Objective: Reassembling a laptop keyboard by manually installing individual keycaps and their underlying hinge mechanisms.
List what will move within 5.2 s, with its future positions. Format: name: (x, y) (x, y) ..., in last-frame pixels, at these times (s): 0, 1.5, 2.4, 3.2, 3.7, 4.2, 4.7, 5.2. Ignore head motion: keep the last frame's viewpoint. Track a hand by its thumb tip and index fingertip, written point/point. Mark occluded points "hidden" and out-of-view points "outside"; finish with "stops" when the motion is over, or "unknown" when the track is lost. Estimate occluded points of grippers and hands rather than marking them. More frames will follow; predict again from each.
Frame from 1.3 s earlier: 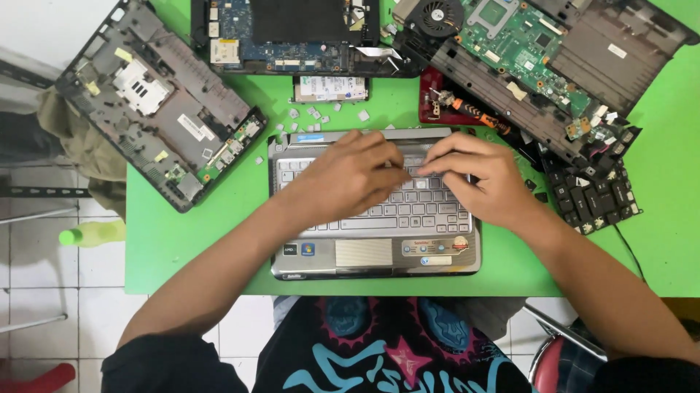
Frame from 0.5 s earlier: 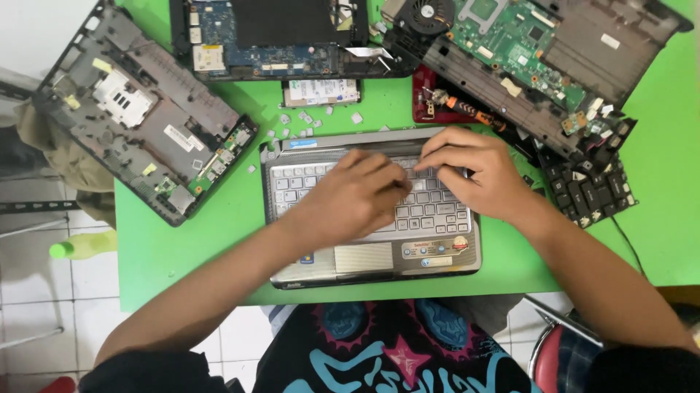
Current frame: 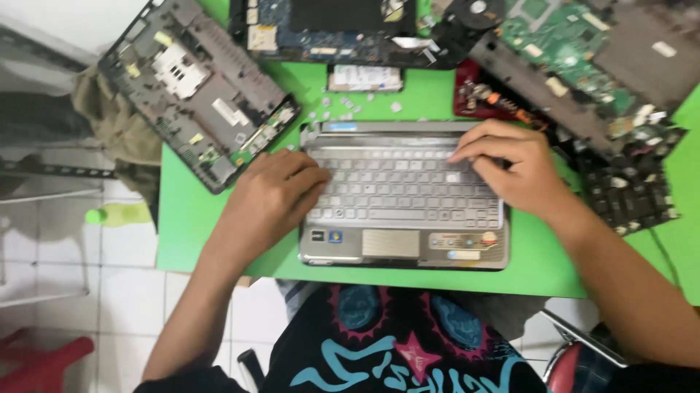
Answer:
left hand: (323, 184)/(326, 179) (335, 198)/(327, 195) (327, 198)/(328, 194) (332, 206)/(335, 203) (451, 188)/(457, 160) (451, 180)/(451, 173) (448, 173)/(450, 169) (450, 165)/(453, 159)
right hand: (473, 154)/(455, 161) (473, 154)/(451, 164) (474, 156)/(450, 165) (471, 157)/(451, 166) (463, 187)/(457, 180) (462, 181)/(459, 178) (460, 196)/(465, 193) (453, 194)/(465, 199)

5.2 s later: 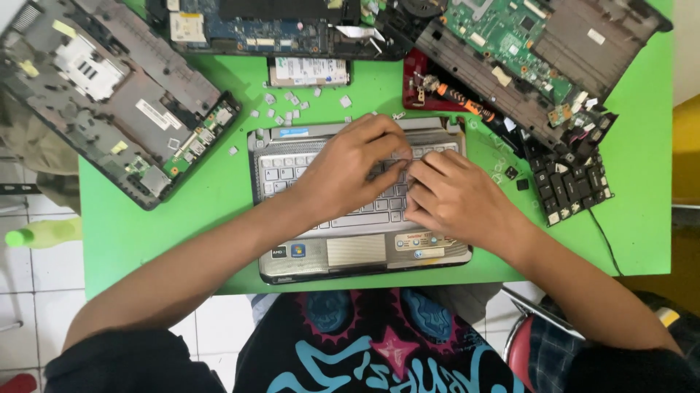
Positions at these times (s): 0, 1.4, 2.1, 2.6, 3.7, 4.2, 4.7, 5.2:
small silver keycap: hidden hidden (305, 205) hidden (307, 175) (323, 213) (333, 180) (327, 162)
left hand: (404, 163)/(407, 157) (302, 199)/(293, 197) (299, 211)/(300, 211) (285, 181)/(300, 173) (304, 168)/(320, 170) (320, 207)/(327, 203) (320, 194)/(333, 187) (326, 170)/(322, 156)
right hand: (409, 190)/(422, 195) (428, 156)/(419, 162) (424, 160)/(417, 158) (396, 149)/(402, 176) (332, 182)/(328, 154) (329, 204)/(339, 197) (340, 171)/(331, 161) (335, 173)/(332, 162)

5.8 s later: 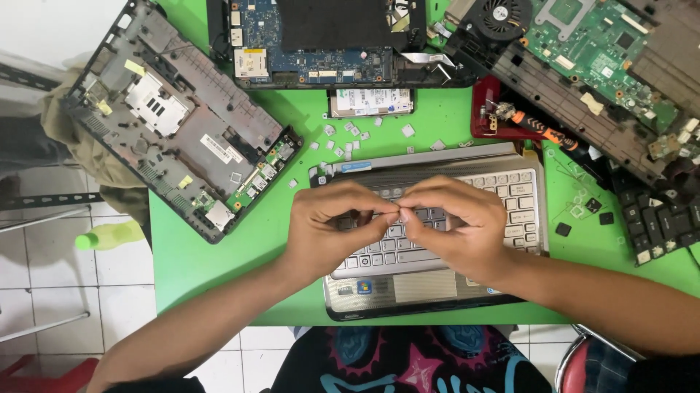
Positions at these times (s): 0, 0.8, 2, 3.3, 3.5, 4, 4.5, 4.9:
small silver keycap: (398, 207) (401, 208) hidden (370, 257) (365, 255) (339, 250) stops
left hand: (397, 219)/(397, 208) (396, 223)/(400, 211) (391, 227)/(394, 192) (371, 257)/(375, 243) (350, 252)/(360, 231) (329, 250)/(329, 243) (326, 251)/(331, 247) (324, 258)/(330, 257)
right hand: (404, 211)/(402, 204) (404, 206)/(401, 205) (423, 197)/(415, 199) (377, 258)/(375, 258) (378, 261)/(373, 263) (350, 256)/(351, 255) (353, 257)/(347, 251) (355, 258)/(345, 249)

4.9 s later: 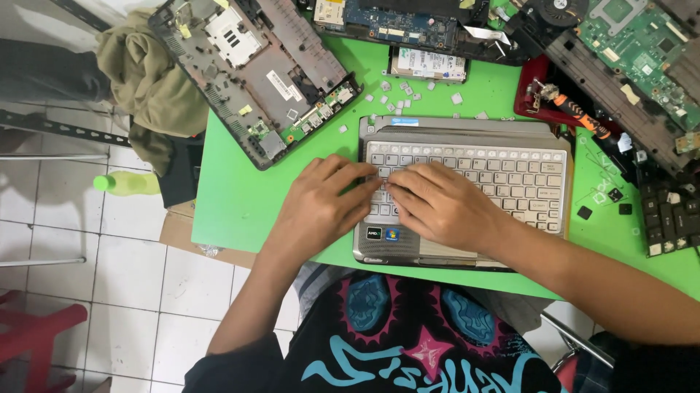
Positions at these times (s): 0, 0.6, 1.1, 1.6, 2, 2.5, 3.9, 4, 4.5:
small silver keycap: (384, 182) hidden hidden hidden hidden hidden (417, 192) (417, 192) (411, 195)
left hand: (372, 190)/(377, 190) (377, 188)/(377, 192) (377, 194)/(386, 184) (426, 189)/(409, 182) (422, 187)/(405, 185) (429, 205)/(421, 198) (405, 198)/(406, 193) (405, 199)/(406, 196) (397, 213)/(405, 204)
right hand: (397, 199)/(388, 191) (387, 208)/(401, 198) (440, 177)/(423, 163) (444, 180)/(431, 169) (437, 179)/(425, 168) (436, 183)/(429, 172) (437, 186)/(429, 178) (436, 186)/(427, 181) (428, 204)/(419, 197)

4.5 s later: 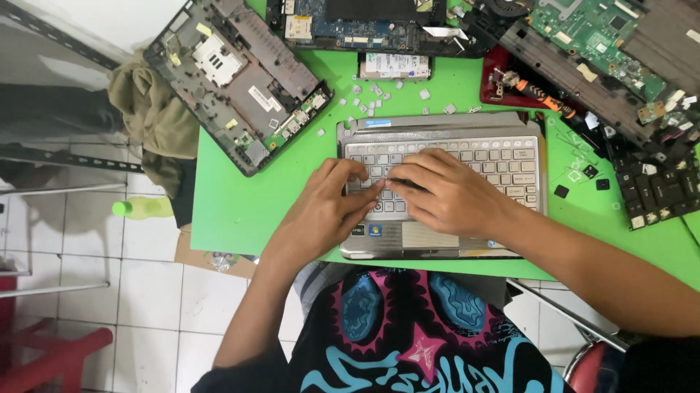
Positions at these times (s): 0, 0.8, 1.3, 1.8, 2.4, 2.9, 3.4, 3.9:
small silver keycap: (385, 187) hidden hidden hidden hidden hidden (410, 182) (396, 183)
left hand: (374, 204)/(381, 195) (412, 213)/(416, 192) (411, 194)/(408, 178) (414, 184)/(398, 180) (417, 189)/(399, 190) (416, 191)/(412, 186) (404, 183)/(403, 180) (368, 170)/(379, 163)
right hand: (403, 193)/(394, 188) (427, 153)/(414, 145) (429, 152)/(415, 147) (427, 154)/(413, 150) (422, 155)/(409, 152) (423, 157)/(407, 153) (423, 158)/(407, 158) (413, 185)/(402, 184)

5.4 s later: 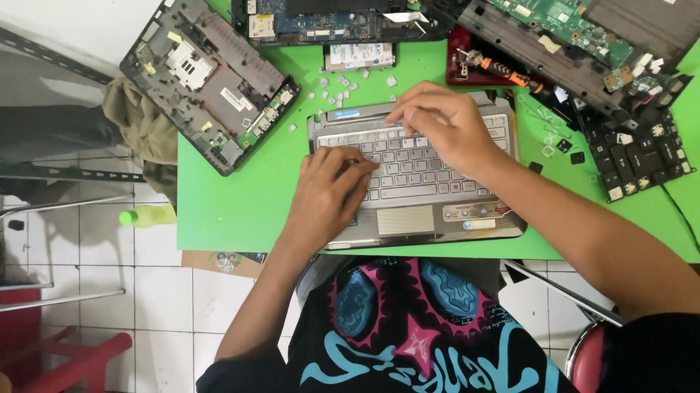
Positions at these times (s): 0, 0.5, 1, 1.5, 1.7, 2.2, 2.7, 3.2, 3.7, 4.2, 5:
left hand: (368, 176)/(376, 168) (378, 173)/(391, 163) (398, 174)/(386, 165) (395, 170)/(382, 166) (395, 168)/(383, 167) (392, 169)/(384, 170) (387, 178)/(377, 173) (367, 162)/(366, 158) (359, 159)/(361, 152) (360, 159)/(363, 153) (412, 173)/(395, 162)
right hand: (408, 112)/(392, 120) (407, 104)/(394, 114) (404, 109)/(390, 121) (400, 112)/(388, 123) (395, 114)/(383, 125) (398, 112)/(386, 124) (395, 117)/(383, 131) (390, 145)/(382, 148) (391, 185)/(386, 175) (375, 187)/(384, 182) (412, 123)/(400, 135)

